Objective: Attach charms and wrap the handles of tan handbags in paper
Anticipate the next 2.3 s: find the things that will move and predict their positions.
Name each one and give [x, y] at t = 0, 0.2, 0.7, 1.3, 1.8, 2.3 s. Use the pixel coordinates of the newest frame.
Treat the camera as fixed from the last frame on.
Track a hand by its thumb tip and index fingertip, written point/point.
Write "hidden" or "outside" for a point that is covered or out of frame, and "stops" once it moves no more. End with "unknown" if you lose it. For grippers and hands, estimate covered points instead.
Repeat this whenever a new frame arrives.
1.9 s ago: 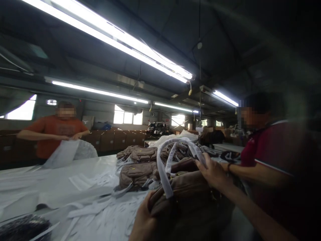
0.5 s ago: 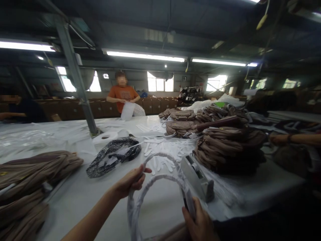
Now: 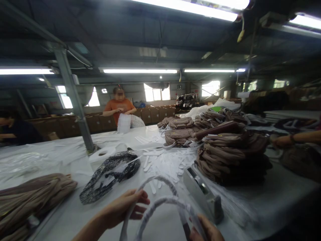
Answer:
tan handbag with paper-wrapped handles: [163, 224] [168, 221] [183, 240] [165, 222] outside outside
left hand: [144, 189]/[146, 197] [151, 207]/[158, 202] [163, 216]/[159, 220] [149, 199]/[148, 205] [163, 214]/[160, 221] outside

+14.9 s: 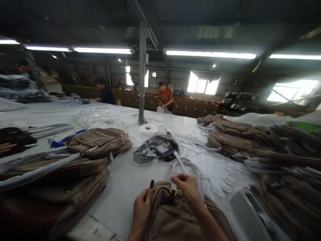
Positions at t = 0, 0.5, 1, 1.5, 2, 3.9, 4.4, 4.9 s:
tan handbag with paper-wrapped handles: [183, 218] [186, 208] [186, 205] [186, 203] [187, 204] hidden hidden [183, 198]
small white paper sleeve: [174, 185] [158, 179] [157, 177] [156, 178] [153, 182] hidden hidden [153, 192]
right hand: [173, 176]/[175, 178] [156, 171]/[158, 174] [155, 172]/[159, 176] [156, 172]/[159, 177] [153, 182]/[153, 188] unknown

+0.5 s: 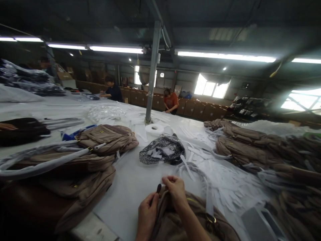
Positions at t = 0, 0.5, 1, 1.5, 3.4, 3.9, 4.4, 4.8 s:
tan handbag with paper-wrapped handles: [193, 221] [194, 218] [194, 215] [195, 216] hidden hidden [190, 209] outside
small white paper sleeve: [165, 185] [163, 183] [163, 183] [159, 187] hidden hidden [159, 198] [159, 194]
right hand: [163, 177]/[165, 180] [163, 177]/[166, 182] [163, 177]/[166, 183] [160, 188]/[159, 194] unknown

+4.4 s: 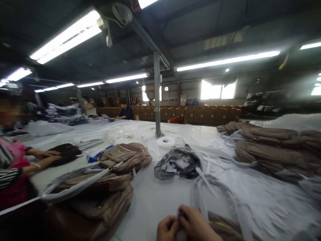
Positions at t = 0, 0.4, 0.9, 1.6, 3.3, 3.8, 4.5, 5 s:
tan handbag with paper-wrapped handles: [216, 229] outside outside outside outside outside outside outside
small white paper sleeve: [179, 216] [179, 211] [180, 210] [180, 213] hidden [174, 204] stops
piece of clear tape: hidden hidden hidden hidden outside outside [177, 215] [173, 212]
left hand: [181, 215]/[182, 216] [180, 217]/[181, 214] [179, 224]/[181, 218] [179, 218]/[180, 222] unknown
right hand: [184, 216]/[179, 217] [182, 214]/[179, 216] [183, 214]/[179, 219] [181, 212]/[178, 214] outside outside [182, 219]/[180, 225] [177, 214]/[175, 217]

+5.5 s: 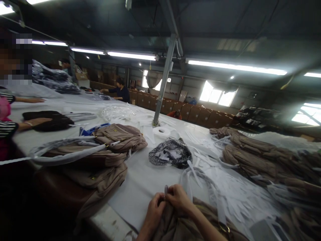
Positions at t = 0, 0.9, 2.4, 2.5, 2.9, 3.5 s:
tan handbag with paper-wrapped handles: [193, 225] [193, 223] [202, 226] [202, 225] [203, 225] [199, 231]
left hand: [166, 198]/[167, 199] [168, 198]/[171, 200] [165, 198]/[167, 202] [166, 198]/[167, 198] [167, 205]/[172, 198] [151, 195]/[152, 190]
right hand: [169, 195]/[170, 201] [171, 199]/[175, 203] [170, 196]/[167, 196] [171, 196]/[168, 197] [170, 193]/[168, 194] [187, 186]/[183, 186]

